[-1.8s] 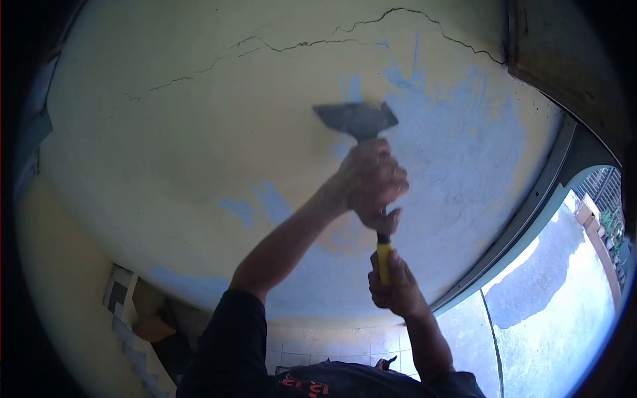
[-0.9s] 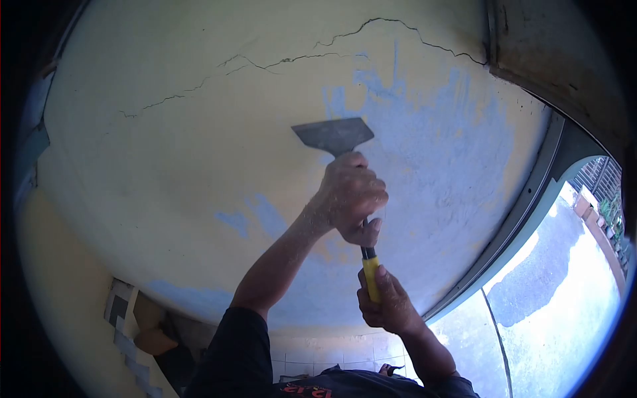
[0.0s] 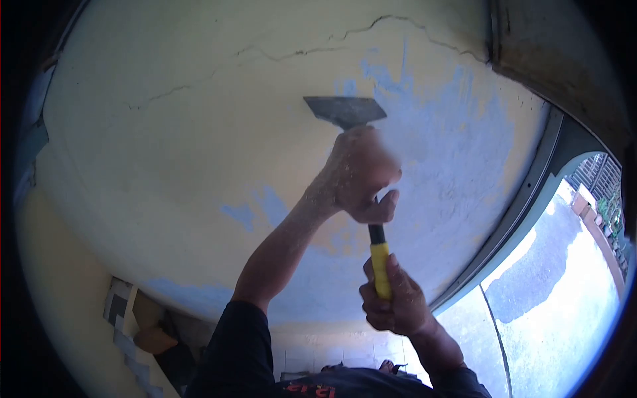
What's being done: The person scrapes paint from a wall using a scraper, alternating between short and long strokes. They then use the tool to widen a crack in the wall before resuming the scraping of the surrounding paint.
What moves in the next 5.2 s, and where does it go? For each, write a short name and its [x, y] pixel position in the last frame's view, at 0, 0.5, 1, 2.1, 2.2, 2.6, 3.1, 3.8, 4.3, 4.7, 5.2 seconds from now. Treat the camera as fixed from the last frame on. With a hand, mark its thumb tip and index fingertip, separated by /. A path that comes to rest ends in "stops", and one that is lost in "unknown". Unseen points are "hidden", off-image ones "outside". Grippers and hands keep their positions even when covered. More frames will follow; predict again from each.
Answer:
wide-blade scraper with yellow and black handle: [368, 195] [361, 188] [378, 178] [373, 206] [373, 204] [373, 199] [398, 192] [393, 189] [401, 187] [406, 176] [408, 128]
left hand: [385, 201]/[372, 188] [385, 197]/[366, 184] [397, 186]/[378, 171] [397, 216]/[378, 203] [396, 210]/[376, 198] [393, 209]/[378, 197] [413, 197]/[398, 185] [413, 187]/[395, 177] [422, 180]/[404, 169] [424, 164]/[406, 156] [421, 129]/[403, 123]
right hand: [396, 252]/[370, 280] [388, 246]/[362, 273] [406, 243]/[375, 272] [396, 263]/[373, 289] [397, 256]/[373, 283] [396, 257]/[373, 282] [421, 249]/[394, 275] [422, 243]/[395, 270] [428, 240]/[400, 265] [436, 226]/[407, 255] [444, 192]/[411, 221]

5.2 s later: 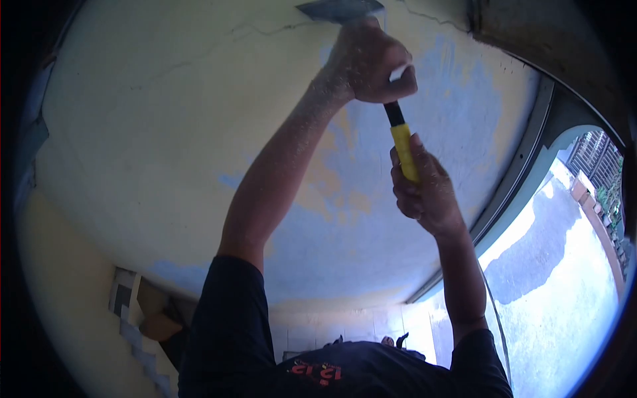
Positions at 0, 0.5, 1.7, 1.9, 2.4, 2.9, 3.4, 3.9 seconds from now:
wide-blade scraper with yellow and black handle: [386, 85] [361, 271] [369, 255] [368, 252] [354, 222] [370, 262] [367, 256] [367, 258]
left hand: [400, 86]/[383, 82] [372, 277]/[366, 275] [380, 257]/[374, 256] [378, 255]/[372, 254] [372, 224]/[363, 226] [384, 261]/[377, 261] stops
right hand: [423, 140]/[395, 171] [372, 301]/[360, 312] [382, 278]/[374, 293] [380, 277]/[372, 291] [374, 251]/[373, 265] [382, 284]/[377, 297] [380, 280]/[371, 292] [379, 280]/[368, 293]

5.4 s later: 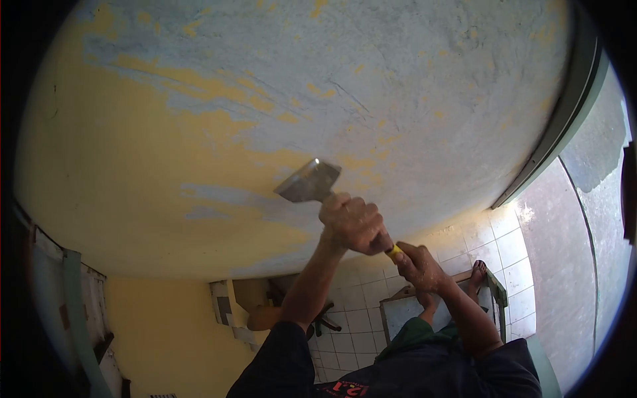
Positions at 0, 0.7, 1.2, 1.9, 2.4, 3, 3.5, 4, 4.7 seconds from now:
wide-blade scraper with yellow and black handle: [356, 219] [392, 235] [391, 230] [407, 233] [385, 231] [370, 228] [383, 229] [389, 231] [388, 226]
left hand: [380, 225]/[369, 231] [411, 235]/[402, 237] [411, 225]/[402, 231] [425, 231]/[415, 235] [404, 225]/[394, 232] [393, 223]/[381, 228] [402, 227]/[390, 227] [408, 234]/[396, 232] [404, 226]/[393, 224]
right hand: [397, 254]/[401, 265] [417, 262]/[411, 276] [420, 253]/[418, 266] [431, 263]/[429, 275] [417, 260]/[417, 268] [408, 258]/[410, 269] [413, 254]/[413, 272] [412, 265]/[409, 275] [413, 275]/[420, 264]

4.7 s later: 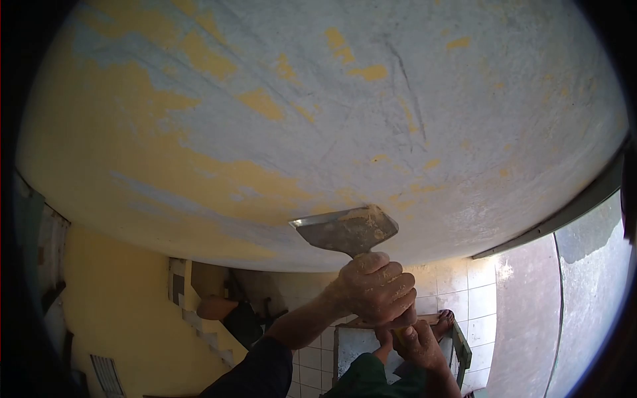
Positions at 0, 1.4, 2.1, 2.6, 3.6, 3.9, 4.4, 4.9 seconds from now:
wide-blade scraper with yellow and black handle: [380, 286] [353, 290] [325, 312] [335, 293] [314, 301] [155, 272] [311, 335] [306, 307]
left hand: [405, 300]/[393, 295] [376, 302]/[362, 303] [339, 325]/[326, 327] [345, 306]/[333, 305] [324, 321]/[309, 318] [164, 311]/[153, 303] [321, 354]/[309, 348] [320, 326]/[308, 316]
right hand: [392, 343]/[401, 329] [384, 333]/[376, 345] [352, 353]/[345, 355] [348, 332]/[344, 324] [333, 340]/[330, 338] [226, 354]/[251, 338] [322, 373]/[308, 358] [320, 347]/[304, 345]

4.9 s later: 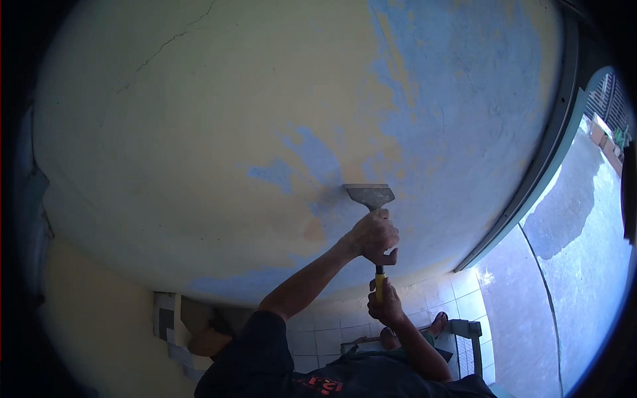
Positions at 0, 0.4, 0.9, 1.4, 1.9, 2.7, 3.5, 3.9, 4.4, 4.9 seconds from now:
wide-blade scraper with yellow and black handle: [377, 243] [381, 217] [391, 148] [388, 220] [380, 133] [387, 194] [395, 210] [385, 201] [375, 94] [413, 274]
left hand: [392, 249]/[383, 244] [398, 229]/[387, 221] [414, 169]/[397, 160] [404, 228]/[394, 223] [403, 143]/[386, 137] [406, 205]/[392, 198] [416, 222]/[397, 215] [405, 211]/[390, 205] [403, 94]/[382, 90] [430, 272]/[411, 271]
right hand: [388, 278]/[371, 288] [397, 258]/[381, 271] [421, 219]/[396, 237] [405, 265]/[390, 279] [414, 198]/[396, 228] [411, 251]/[395, 270] [416, 263]/[395, 279] [405, 255]/[388, 272] [418, 162]/[396, 196] [416, 319]/[425, 301]

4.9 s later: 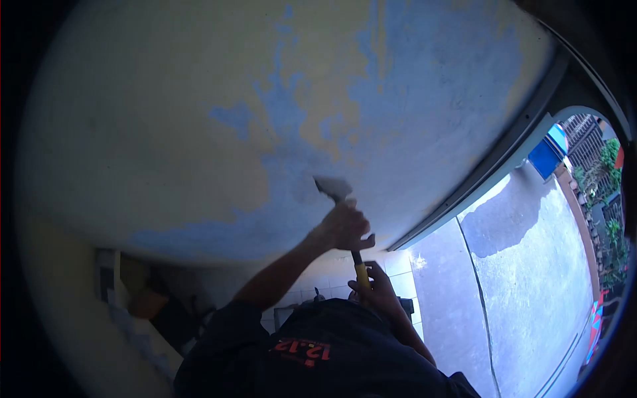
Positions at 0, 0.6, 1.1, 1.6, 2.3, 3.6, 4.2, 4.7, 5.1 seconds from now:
wide-blade scraper with yellow and black handle: [351, 236] [331, 231] [327, 220] [320, 214] [307, 225] [307, 212] [302, 162] [319, 247] [348, 228]
left hand: [369, 236]/[351, 232] [348, 236]/[336, 239] [340, 224]/[331, 228] [334, 224]/[322, 224] [325, 236]/[311, 234] [323, 222]/[311, 221] [326, 176]/[314, 177] [333, 266]/[327, 254] [359, 251]/[356, 238]
right hand: [352, 280]/[361, 264] [345, 268]/[339, 268] [339, 252]/[335, 268] [331, 246]/[322, 264] [319, 257]/[308, 274] [319, 243]/[309, 261] [318, 208]/[311, 229] [329, 278]/[322, 284] [358, 258]/[352, 273]

